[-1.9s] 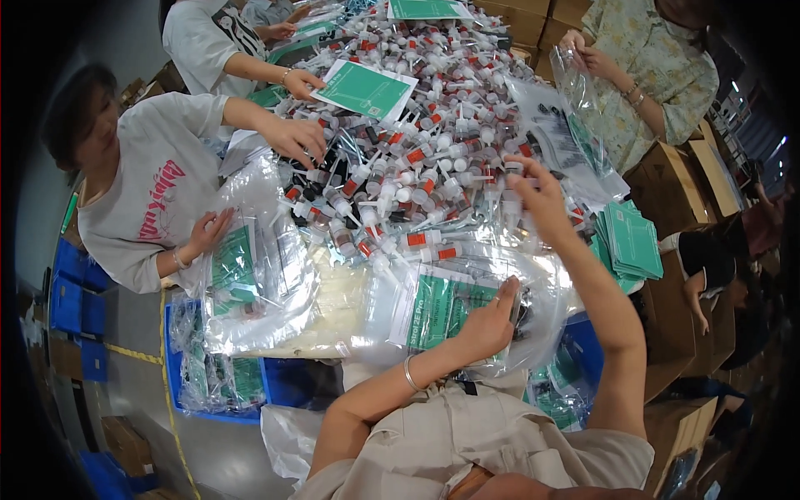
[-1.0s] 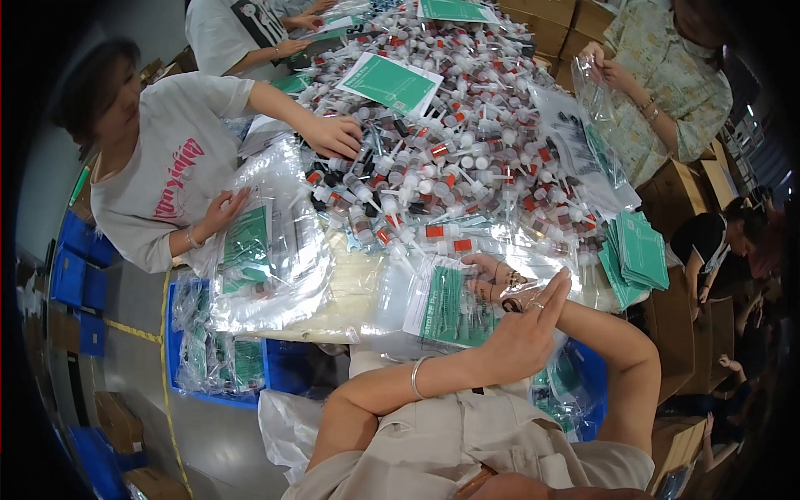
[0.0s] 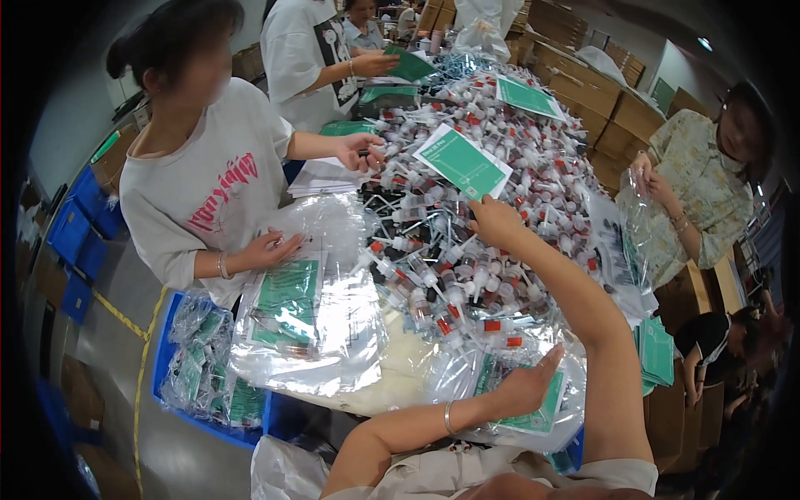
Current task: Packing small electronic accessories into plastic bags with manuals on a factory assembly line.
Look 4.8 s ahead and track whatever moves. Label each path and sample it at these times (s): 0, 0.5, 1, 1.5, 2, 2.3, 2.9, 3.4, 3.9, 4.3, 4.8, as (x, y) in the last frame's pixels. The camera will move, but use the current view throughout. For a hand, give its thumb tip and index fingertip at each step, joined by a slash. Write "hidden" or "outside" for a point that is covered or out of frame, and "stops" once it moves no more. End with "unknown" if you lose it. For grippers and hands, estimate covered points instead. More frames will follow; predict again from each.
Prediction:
left hand: (539, 387)/(555, 347) (540, 387)/(555, 349) (546, 386)/(559, 352) (543, 388)/(559, 351) (543, 388)/(558, 354) (549, 387)/(554, 372) (547, 390)/(560, 366) (543, 390)/(560, 357) (544, 389)/(560, 357) (549, 388)/(558, 366) (546, 390)/(563, 357)
right hand: (472, 223)/(474, 209) (415, 202)/(416, 200) (433, 248)/(442, 226) (423, 201)/(424, 200) (430, 167)/(429, 173) (430, 162)/(423, 170) (408, 203)/(408, 205) (413, 200)/(417, 193) (419, 229)/(421, 229) (419, 222)/(422, 222) (427, 211)/(428, 212)

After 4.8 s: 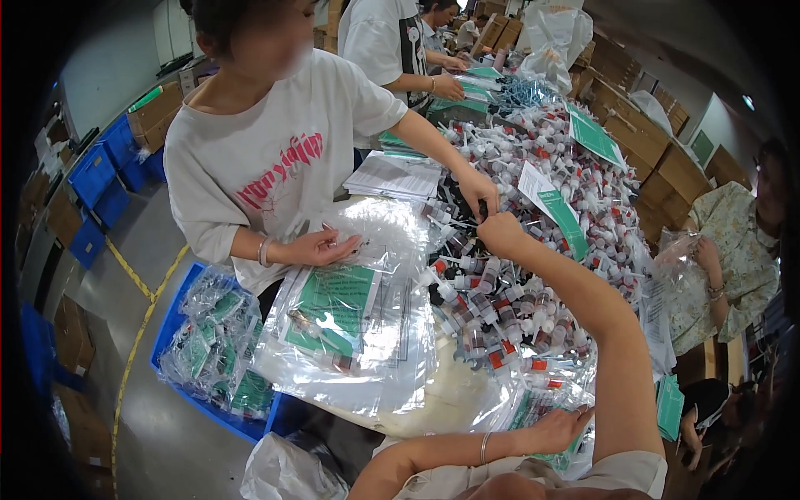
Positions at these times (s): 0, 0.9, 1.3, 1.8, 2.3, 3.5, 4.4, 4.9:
clear plastic bag with green manual and parts: (544, 422) (542, 432) (541, 435) (632, 428) outside outside outside hidden
clear plastic bag with printed warning: hidden hidden hidden (553, 449) (553, 449) (553, 449) (553, 449) (546, 433)
left hand: (569, 432)/(591, 403) (580, 409)/(610, 375) (610, 412)/(637, 374) (679, 443)/(706, 406) outside/(707, 480) (616, 465)/(619, 456) (559, 430)/(570, 409) (570, 448)/(571, 441)
right hand: (489, 237)/(490, 238) (604, 421)/(599, 417) (580, 431)/(569, 419) (677, 468)/(683, 465) outside outside outside (572, 480)/(572, 470)

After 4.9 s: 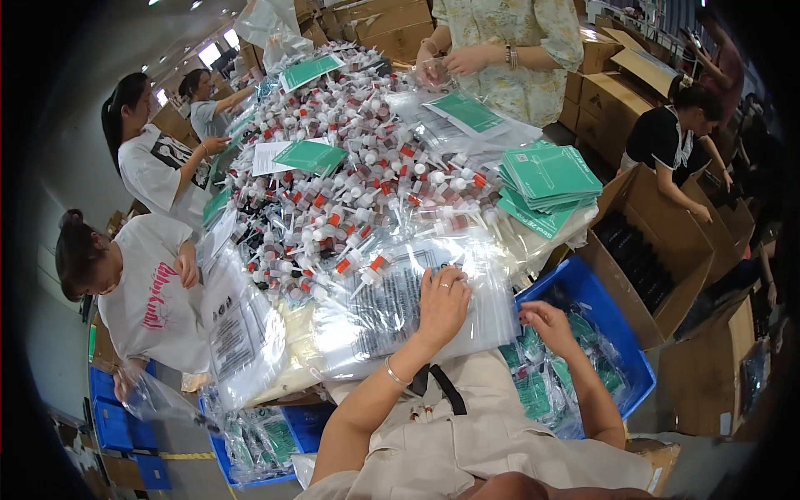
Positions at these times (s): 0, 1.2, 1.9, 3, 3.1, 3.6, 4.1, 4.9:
clear plastic bag with printed warning: (415, 302) (396, 301) (401, 306) (405, 301) (404, 299) (407, 300) (400, 311) (408, 324)
green manual with white sheet: (306, 157) (306, 157) (306, 157) (300, 154) (300, 157) (285, 164) (303, 196) (417, 264)
left hand: (470, 295)/(462, 288) (443, 300)/(435, 280) (420, 281)/(417, 282) (418, 293)/(422, 261) (419, 293)/(421, 258) (422, 294)/(434, 265) (421, 286)/(418, 259) (414, 279)/(417, 268)
right hand: (528, 316)/(522, 307) (440, 292)/(445, 299) (452, 287)/(459, 300) (321, 176)/(326, 159) (327, 169)/(334, 159) (309, 174)/(294, 161) (352, 184)/(326, 170) (464, 259)/(457, 247)

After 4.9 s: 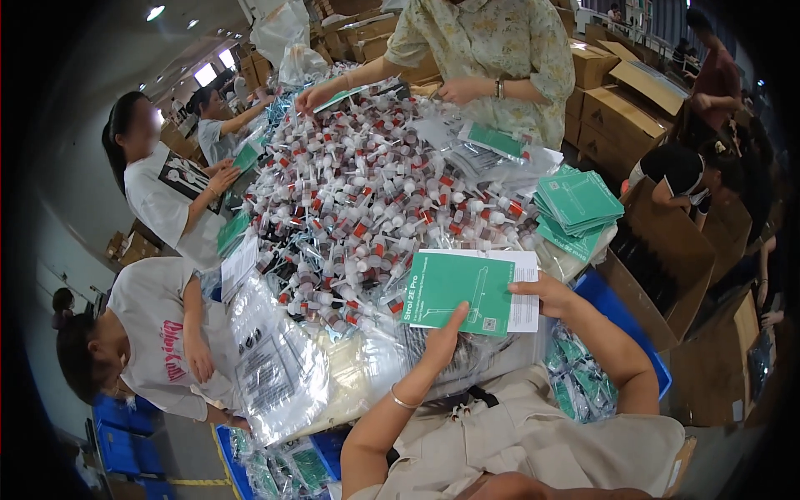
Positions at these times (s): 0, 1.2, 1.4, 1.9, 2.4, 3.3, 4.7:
clear plastic bag with printed warning: (456, 350) (450, 333) (448, 332) (454, 336) (462, 339) (457, 329) (443, 332)
green manual with white sheet: (468, 292) (560, 334) (544, 299) (534, 304) (500, 327) (474, 324) (449, 325)
left hand: (461, 307)/(460, 296) (483, 335)/(491, 280) (489, 345)/(496, 289) (508, 341)/(511, 293) (519, 337)/(520, 286) (517, 318)/(527, 290) (487, 317)/(481, 272)
right hand: (510, 285)/(499, 274) (590, 316)/(569, 293) (578, 286)/(568, 270) (570, 304)/(559, 290) (538, 311)/(529, 305) (523, 306)/(516, 308) (486, 320)/(471, 310)

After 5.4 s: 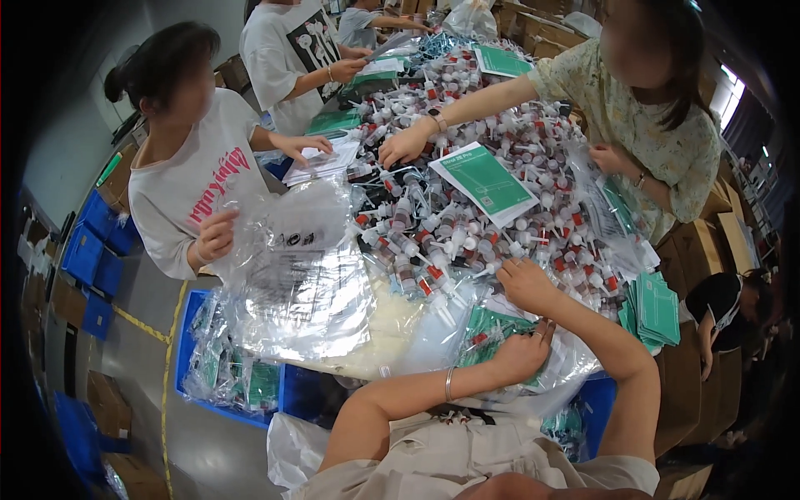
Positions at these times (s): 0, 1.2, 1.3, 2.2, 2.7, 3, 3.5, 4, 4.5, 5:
green manual with white sheet: (484, 182) (484, 182) (484, 182) (484, 182) (484, 182) (482, 184) (487, 182) (563, 205) (593, 163) (564, 192)
small nozzle bottle with red label: (496, 267) (487, 301) (480, 333) (480, 333) hidden hidden hidden hidden hidden hidden
small metal tool: hidden hidden hidden hidden hidden (498, 215) (535, 203) (572, 192) (606, 183) (590, 254)
right hand: (509, 284)/(508, 279) (506, 316)/(493, 291) (505, 300)/(486, 284) (432, 248)/(432, 243) (468, 267)/(467, 256) (495, 216)/(506, 206) (515, 214)/(505, 196) (574, 228)/(568, 207) (617, 159)/(612, 130) (572, 225)/(573, 196)

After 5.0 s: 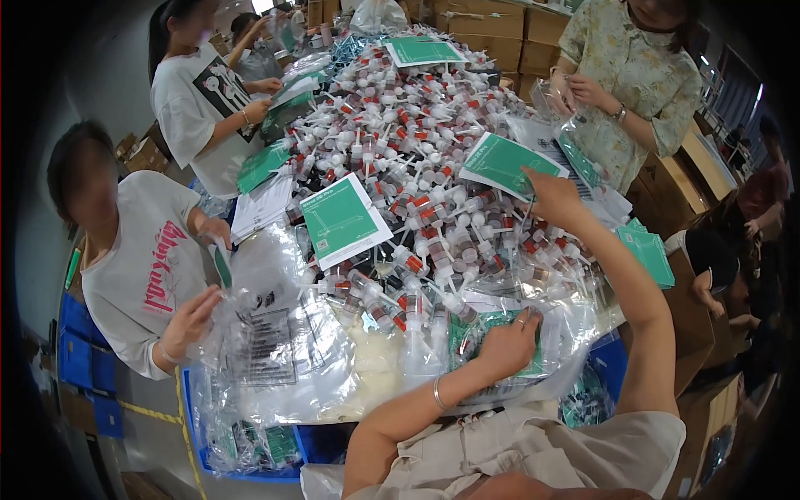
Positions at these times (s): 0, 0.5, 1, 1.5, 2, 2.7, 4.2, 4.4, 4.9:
small metal tool: (560, 228) (553, 305) hidden hidden hidden hidden hidden hidden hidden
left hand: (525, 341)/(533, 313) (524, 328)/(529, 285) (536, 326)/(543, 274) (526, 338)/(532, 295) (530, 337)/(536, 294) stops
right hand: (532, 200)/(525, 168) (560, 327)/(549, 324) (526, 327)/(508, 312) (439, 253)/(433, 244) (399, 238)/(397, 230) (410, 200)/(406, 201) (406, 314)/(403, 309) (402, 279)/(402, 280) (389, 285)/(398, 282)

